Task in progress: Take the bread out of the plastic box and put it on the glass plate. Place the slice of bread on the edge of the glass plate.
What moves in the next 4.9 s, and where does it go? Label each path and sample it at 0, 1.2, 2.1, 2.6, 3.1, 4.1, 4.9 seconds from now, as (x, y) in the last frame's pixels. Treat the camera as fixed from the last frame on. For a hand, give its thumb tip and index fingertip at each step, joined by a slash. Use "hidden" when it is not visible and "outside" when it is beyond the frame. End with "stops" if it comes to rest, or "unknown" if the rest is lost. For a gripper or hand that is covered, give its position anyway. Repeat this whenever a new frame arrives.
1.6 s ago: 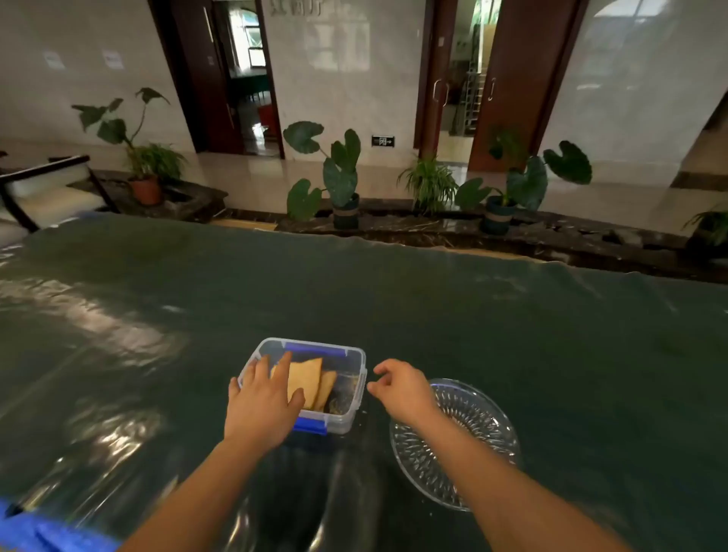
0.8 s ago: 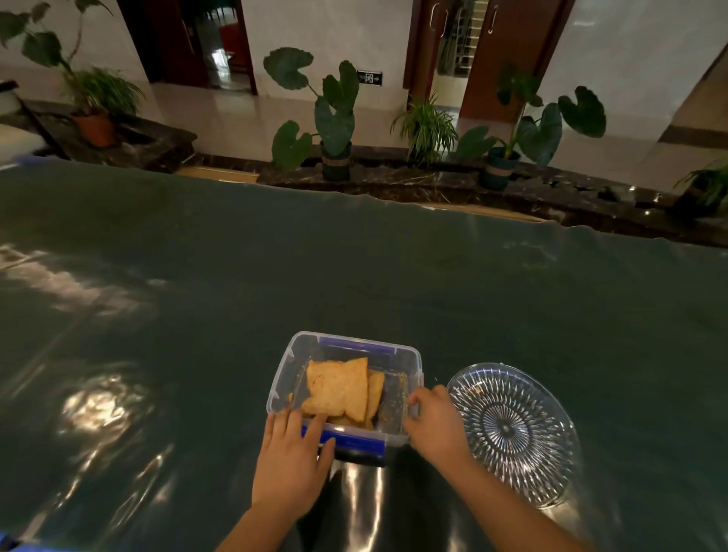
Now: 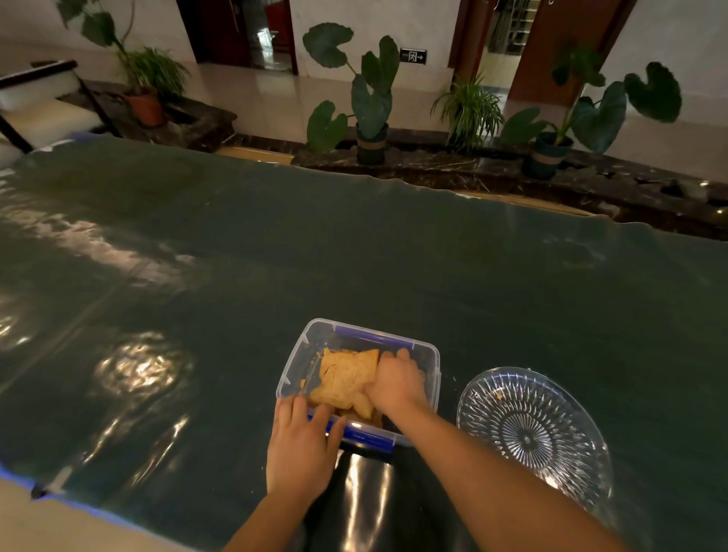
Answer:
slice of bread: (346, 380) (534, 405) (539, 437) stops
slice of bread: hidden (553, 456) (579, 478) stops
slice of bread: hidden (354, 386) (354, 386) (349, 384) (346, 383) (549, 412) (562, 440)
slice of bread: hidden (375, 408) (375, 408) (375, 408) (372, 414) (572, 464) (555, 450)
left hand: (341, 421)/(332, 420) (346, 415)/(332, 419) (351, 414)/(338, 417) (349, 415)/(334, 423) (350, 415)/(328, 411) (350, 415)/(320, 393) (400, 424)/(386, 403)
right hand: (359, 385)/(380, 363) (545, 412)/(557, 397) (461, 383)/(460, 363) (372, 383)/(384, 365) (359, 395)/(374, 368) (562, 425)/(567, 402) (572, 448)/(584, 430)

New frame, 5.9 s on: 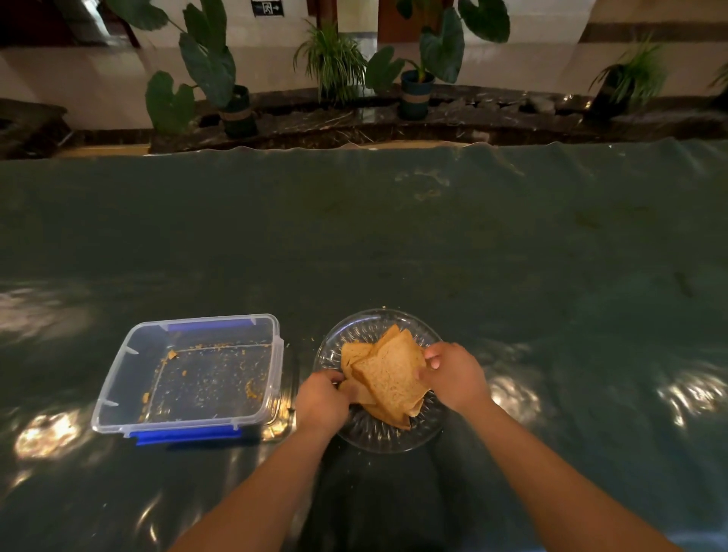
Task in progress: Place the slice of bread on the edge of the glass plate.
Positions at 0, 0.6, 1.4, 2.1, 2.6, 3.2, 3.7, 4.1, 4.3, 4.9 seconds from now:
slice of bread: (355, 373) (356, 375) (354, 374) (351, 376) (366, 376) (369, 376) (367, 370) (342, 342) (338, 348) (329, 354)
slice of bread: (387, 417) (387, 417) (387, 417) (387, 417) (387, 417) (387, 417) (387, 417) (387, 417) (387, 417) (376, 379)
slice of bread: (394, 370) (415, 314) (410, 309) (402, 315) stops
slice of bread: (384, 393) (384, 393) (384, 393) (389, 367) (420, 346) (447, 379) (443, 379) (446, 369) stops
left hand: (353, 385)/(352, 382) (354, 388)/(349, 379) (350, 392)/(344, 385) (349, 396)/(342, 385) (350, 385)/(342, 381) (352, 385)/(343, 380) (346, 378)/(340, 368) (321, 346)/(313, 337) (315, 356)/(304, 344) (305, 365)/(295, 352)
right hand: (416, 373)/(422, 361) (435, 312)/(440, 305) (423, 312)/(427, 308) (412, 363)/(429, 366) (446, 345)/(450, 346) (461, 403)/(467, 401) (457, 394)/(475, 375) (420, 396)/(414, 388) (408, 390)/(409, 387) (402, 432)/(398, 430)

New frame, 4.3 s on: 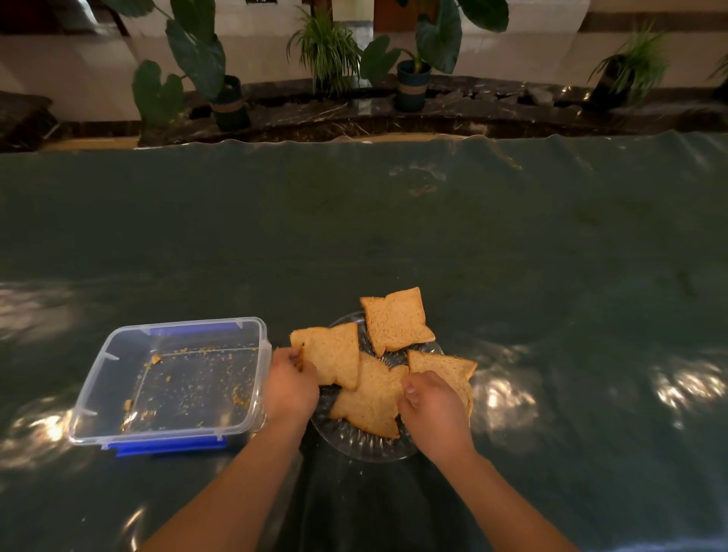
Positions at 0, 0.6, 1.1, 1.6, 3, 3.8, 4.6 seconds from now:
slice of bread: (328, 354) (319, 361) (318, 362) (317, 358) (324, 370) (320, 377) (327, 375)
slice of bread: (371, 397) (364, 389) (363, 388) (366, 383) (375, 427) stops
slice of bread: (445, 377) (445, 377) (445, 377) (445, 377) (440, 389) (432, 383) (426, 382)
left hand: (305, 361)/(294, 348) (294, 370)/(285, 356) (317, 385)/(291, 380) (310, 382)/(297, 387) (312, 375)/(292, 367) (318, 392)/(290, 381) (303, 397)/(301, 372)
right hand: (402, 397)/(403, 393) (395, 441)/(390, 438) (376, 426)/(389, 405) (394, 410)/(403, 414) (459, 377)/(470, 383) (445, 335)/(458, 320) (433, 385)/(431, 377)

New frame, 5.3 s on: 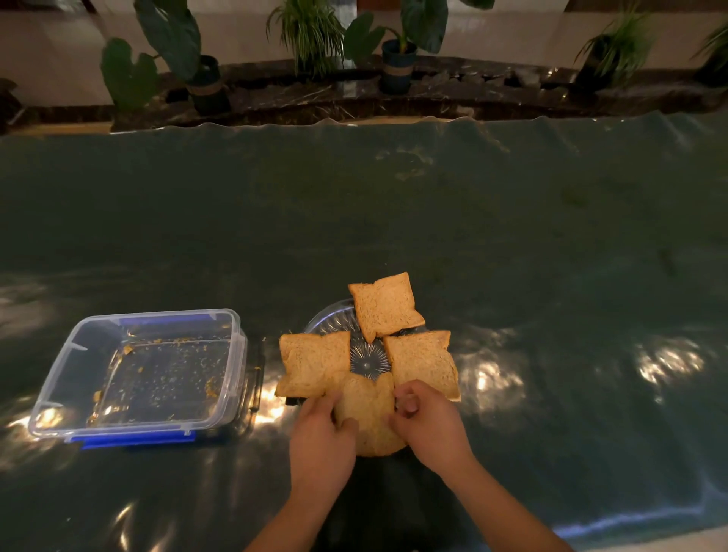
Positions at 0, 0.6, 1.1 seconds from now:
left hand: (347, 418)/(338, 386) (358, 410)/(352, 381) (344, 403)/(347, 383)
right hand: (387, 418)/(393, 400) (399, 409)/(406, 393) (417, 339)/(418, 330)

